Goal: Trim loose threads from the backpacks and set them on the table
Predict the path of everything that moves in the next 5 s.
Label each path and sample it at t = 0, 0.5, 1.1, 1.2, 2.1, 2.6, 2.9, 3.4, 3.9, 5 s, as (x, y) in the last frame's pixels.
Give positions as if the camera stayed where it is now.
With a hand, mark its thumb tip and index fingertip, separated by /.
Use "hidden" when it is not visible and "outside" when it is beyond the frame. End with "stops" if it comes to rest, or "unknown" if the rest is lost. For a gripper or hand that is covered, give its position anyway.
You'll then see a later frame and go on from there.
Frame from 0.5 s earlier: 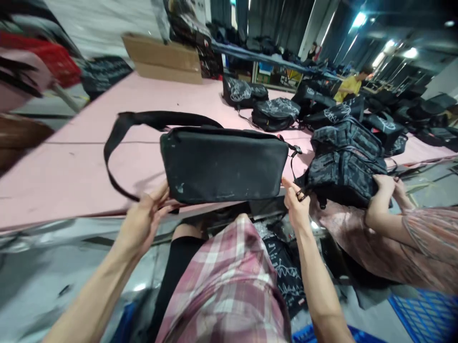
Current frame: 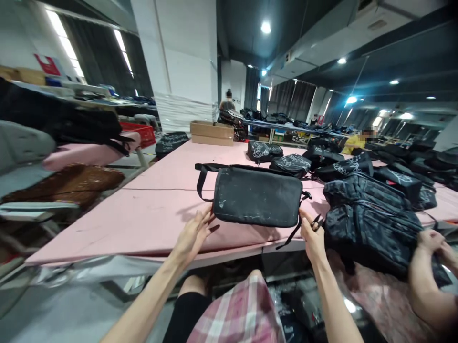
black backpack with white doodles: (258, 195) (234, 259) (232, 265) (229, 260) (233, 263) (233, 262) (232, 261) (229, 261) (228, 263) (226, 266)
small thread snips: (316, 223) (297, 253) (264, 254) (244, 243) (259, 220) (260, 219) (260, 220) (248, 224) (251, 220) (249, 220)
left hand: (202, 208)/(215, 203) (196, 240)/(200, 238) (229, 228)/(237, 227) (237, 216)/(244, 216) (249, 214)/(244, 216) (249, 221)/(250, 218) (247, 211)/(244, 218) (244, 212)/(239, 217) stops
right hand: (302, 218)/(300, 210) (282, 254)/(282, 247) (258, 247)/(255, 240) (246, 240)/(240, 239) (262, 221)/(258, 224) (262, 220)/(260, 224) (261, 219)/(253, 216) (249, 218)/(245, 223) (254, 222)/(253, 219) (252, 224)/(251, 220)

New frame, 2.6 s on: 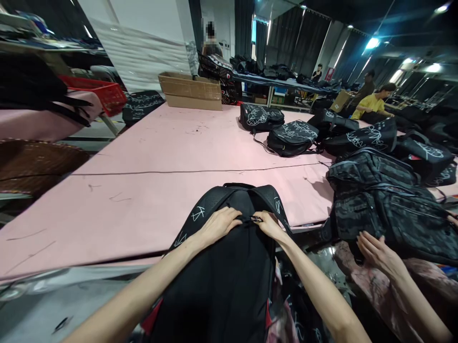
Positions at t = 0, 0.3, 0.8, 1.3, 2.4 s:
black backpack with white doodles: (223, 269) (222, 269) (216, 271) (216, 273) (213, 276)
small thread snips: (256, 219) (255, 223) (238, 230) (243, 223) (240, 222)
left hand: (240, 223)/(242, 217) (237, 210)/(234, 218) (234, 210)/(227, 217) stops
right hand: (258, 220)/(255, 226) (257, 220)/(246, 217) (240, 222)/(234, 227) (247, 226)/(246, 220) (245, 227)/(243, 222)

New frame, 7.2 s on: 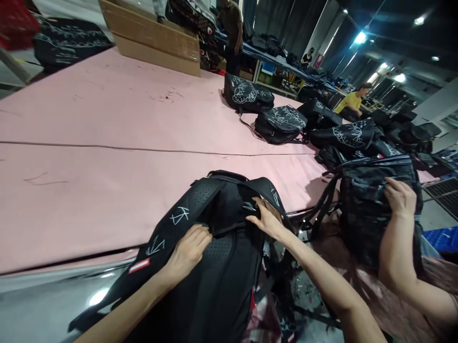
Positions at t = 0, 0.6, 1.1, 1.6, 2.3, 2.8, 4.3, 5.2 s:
black backpack with white doodles: (211, 267) (213, 266) (212, 266) (209, 270) (208, 274) (210, 272) (213, 276) (210, 280)
small thread snips: (250, 206) (244, 223) (239, 215) (236, 218) hidden hidden hidden (231, 252)
left hand: (204, 238)/(214, 242) (229, 224)/(221, 225) (226, 223)/(225, 226) (228, 220)/(229, 229) (199, 257)/(218, 245) (201, 252)/(217, 240) (218, 220)/(216, 224) (197, 232)/(216, 224)
right hand: (250, 216)/(249, 203) (244, 227)/(242, 225) (239, 217)/(237, 216) (237, 217)/(237, 220) (234, 230)/(232, 228) (224, 227)/(224, 226) (228, 225)/(230, 228) (238, 239)/(230, 232)

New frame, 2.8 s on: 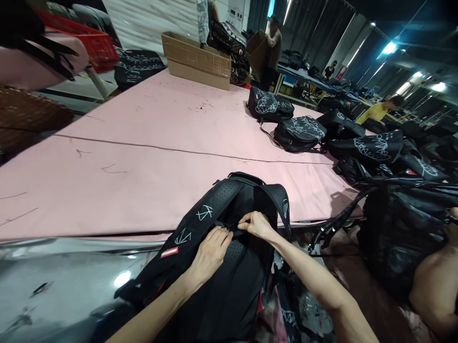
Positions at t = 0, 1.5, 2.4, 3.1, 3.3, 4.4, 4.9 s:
black backpack with white doodles: (225, 262) (228, 267) (225, 270) (229, 262) (232, 257) stops
small thread snips: hidden hidden (245, 247) (266, 222) (268, 210) (261, 215) (259, 208)
left hand: (220, 242)/(234, 234) (236, 216)/(234, 220) (218, 224)/(234, 220) (235, 208)/(232, 212) (238, 208)/(240, 203) (244, 206)/(244, 208) (227, 234)/(241, 226)
right hand: (241, 224)/(240, 223) (244, 223)/(245, 225) (252, 236)/(245, 228) (261, 217)/(258, 218) (265, 216)/(268, 207) (262, 213)/(258, 212) (263, 211)/(260, 209)

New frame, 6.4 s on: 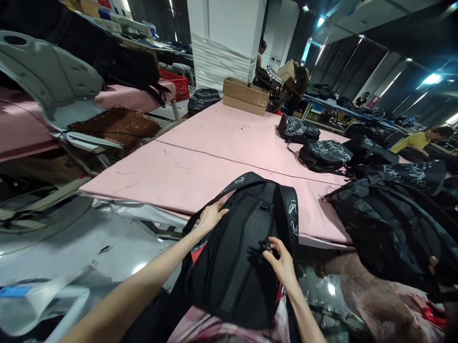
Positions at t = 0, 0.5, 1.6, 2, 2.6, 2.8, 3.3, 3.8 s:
black backpack with white doodles: (245, 252) (244, 249) (252, 219) (261, 219) (259, 253) (258, 253) (257, 251) (271, 244)
small thread snips: (266, 248) (238, 213) (256, 217) (284, 220) (329, 224) (326, 229) (328, 231) hidden
right hand: (267, 252)/(270, 241) (240, 213)/(240, 210) (256, 218)/(257, 213) (298, 232)/(303, 222) (319, 217)/(308, 220) (317, 219)/(306, 220) (320, 225)/(310, 225) (290, 262)/(288, 246)

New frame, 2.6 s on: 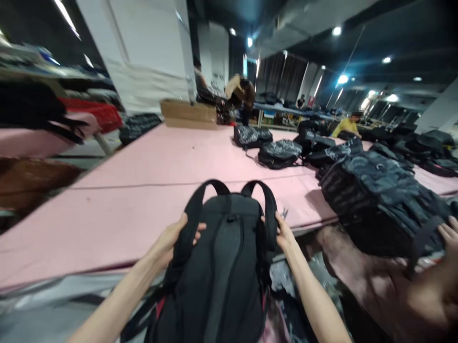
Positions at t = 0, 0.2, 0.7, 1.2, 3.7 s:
black backpack with white doodles: (222, 272) (223, 271) (222, 270) (232, 256) (208, 276)
small thread snips: (284, 214) (285, 220) (287, 221) hidden (267, 236)
left hand: (189, 219)/(202, 230) (188, 221)/(203, 227) (186, 227)/(187, 228) (246, 211)/(250, 208) (159, 331)/(183, 318)
right hand: (274, 212)/(267, 218) (276, 214)/(268, 219) (279, 218)/(273, 222) (257, 265)/(254, 250) (259, 235)/(258, 239)

